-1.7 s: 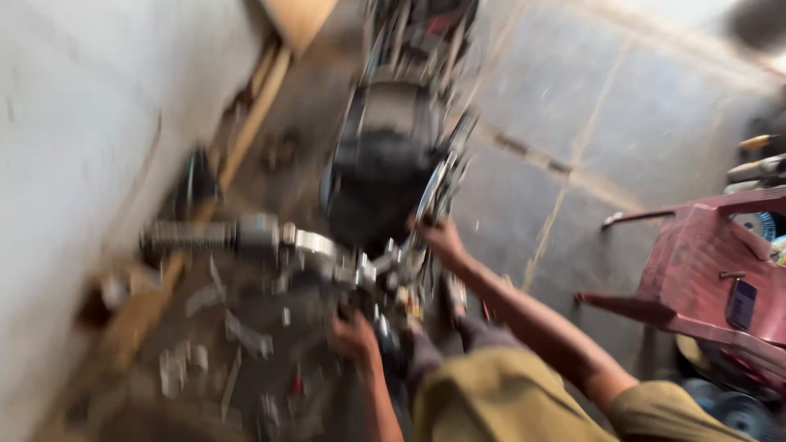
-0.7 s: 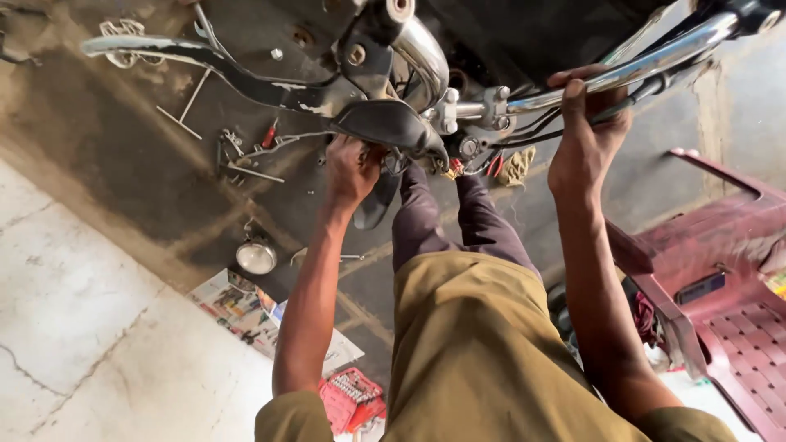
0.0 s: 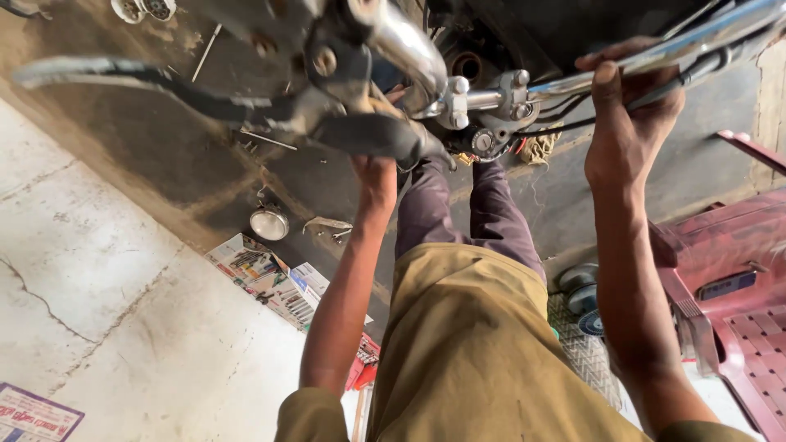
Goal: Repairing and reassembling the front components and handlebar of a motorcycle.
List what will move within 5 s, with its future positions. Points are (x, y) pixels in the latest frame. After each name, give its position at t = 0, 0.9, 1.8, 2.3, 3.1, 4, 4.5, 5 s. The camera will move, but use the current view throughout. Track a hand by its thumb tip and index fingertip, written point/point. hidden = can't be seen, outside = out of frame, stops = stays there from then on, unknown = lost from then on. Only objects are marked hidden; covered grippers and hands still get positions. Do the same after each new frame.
chrome motorcycle handlebar assembly: (485, 101) (494, 100) (531, 86) (495, 97) (499, 121) (281, 182) (322, 140) (312, 184)
left hand: (394, 131)/(394, 119) (380, 103)/(363, 92) (404, 122)/(395, 139) (411, 129)/(397, 134) (409, 128)/(399, 115) (403, 133)/(400, 119) (388, 126)/(389, 111) (400, 137)/(398, 112)
right hand: (603, 67)/(616, 57) (608, 64)/(622, 56) (661, 49)/(678, 49) (620, 52)/(637, 51) (571, 187)/(604, 164) unknown

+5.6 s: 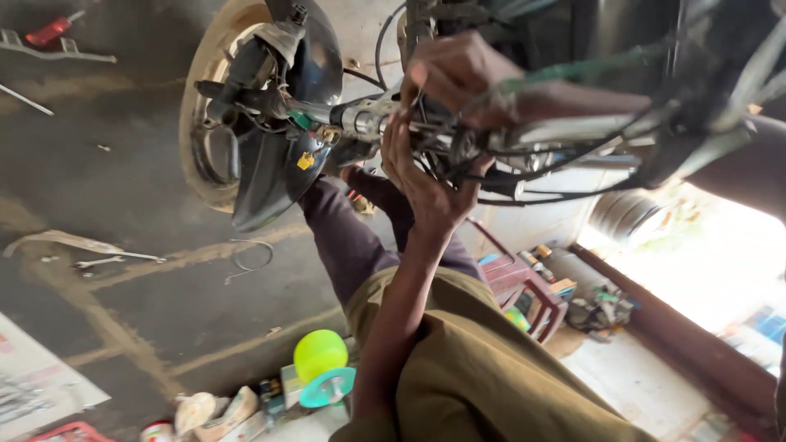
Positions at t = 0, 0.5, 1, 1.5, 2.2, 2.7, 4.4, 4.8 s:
chrome motorcycle handlebar assembly: (534, 145) (553, 152) (543, 165) (322, 80) stops
silver fork cap bolt: hidden hidden hidden (686, 173) hidden hidden hidden (25, 282)
left hand: (492, 161)/(408, 129) (474, 169)/(425, 132) (476, 184)/(447, 142) (414, 141)/(397, 131) (292, 276)/(252, 289) (219, 376)/(219, 374) unknown
right hand: (423, 83)/(423, 105) (406, 85)/(408, 106) (418, 103)/(409, 103) (686, 136)/(682, 120) (504, 262)/(495, 256) (249, 284)/(243, 267) outside (1, 306)/outside

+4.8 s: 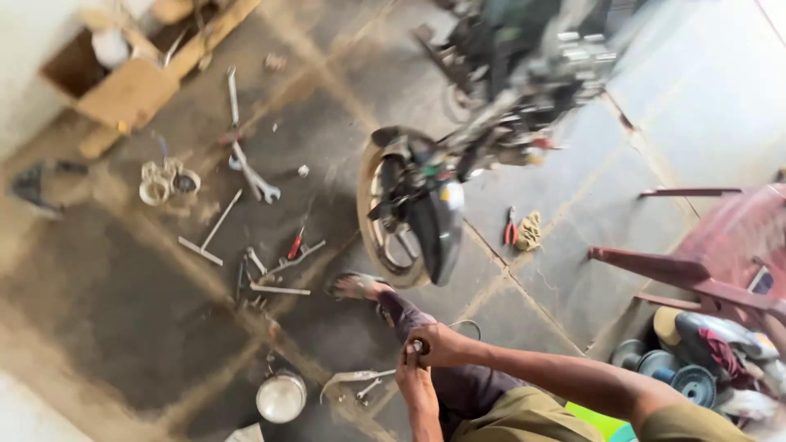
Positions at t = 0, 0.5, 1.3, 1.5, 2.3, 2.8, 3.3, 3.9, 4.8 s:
silver fork cap bolt: (418, 347) (425, 275) (485, 124) hidden hidden hidden hidden hidden hidden
left hand: (411, 351)/(409, 340) (442, 273)/(448, 263) (570, 96)/(563, 87) (543, 88)/(551, 73) (486, 113)/(487, 105) (482, 121)/(483, 110) (473, 121)/(474, 111) (477, 114)/(484, 103) (514, 100)/(512, 91)
right hand: (417, 361)/(408, 348) (485, 253)/(480, 239) (586, 143)/(593, 111) (578, 178)/(578, 159) (557, 260)/(561, 256) (556, 273)/(556, 269) (552, 275)/(549, 274) (554, 269)/(550, 269) (558, 261)/(557, 262)

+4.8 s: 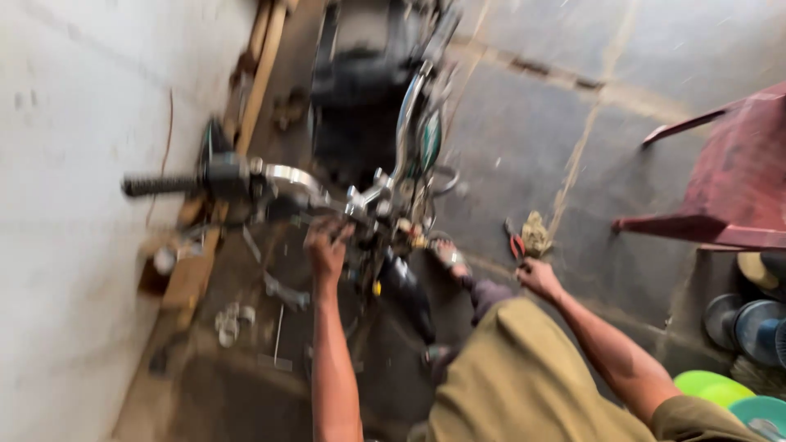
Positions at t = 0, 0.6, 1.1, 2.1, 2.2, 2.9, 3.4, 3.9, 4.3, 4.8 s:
silver fork cap bolt: hidden (352, 226) (369, 211) (369, 211) (369, 211) (370, 216) (368, 223) (363, 215) (361, 214) (365, 202)
silver fork cap bolt: hidden hidden (430, 259) (476, 168) (464, 164) hidden hidden hidden (454, 167) (452, 165)
left hand: (347, 228)/(342, 223) (356, 232)/(349, 222) (434, 260)/(421, 247) (384, 238)/(375, 226) (381, 222)/(373, 208) (380, 215)/(379, 205) (381, 219)/(376, 210) (377, 211)/(373, 201) (374, 210)/(368, 201) (380, 197)/(373, 187)
right hand: (515, 270)/(518, 270) (507, 249)/(508, 247) (449, 279)/(433, 262) (468, 171)/(462, 156) (470, 169)/(461, 157) (452, 173)/(452, 158) (443, 182)/(441, 166) (441, 177)/(437, 167) (440, 174)/(441, 163) (448, 164)/(449, 155)

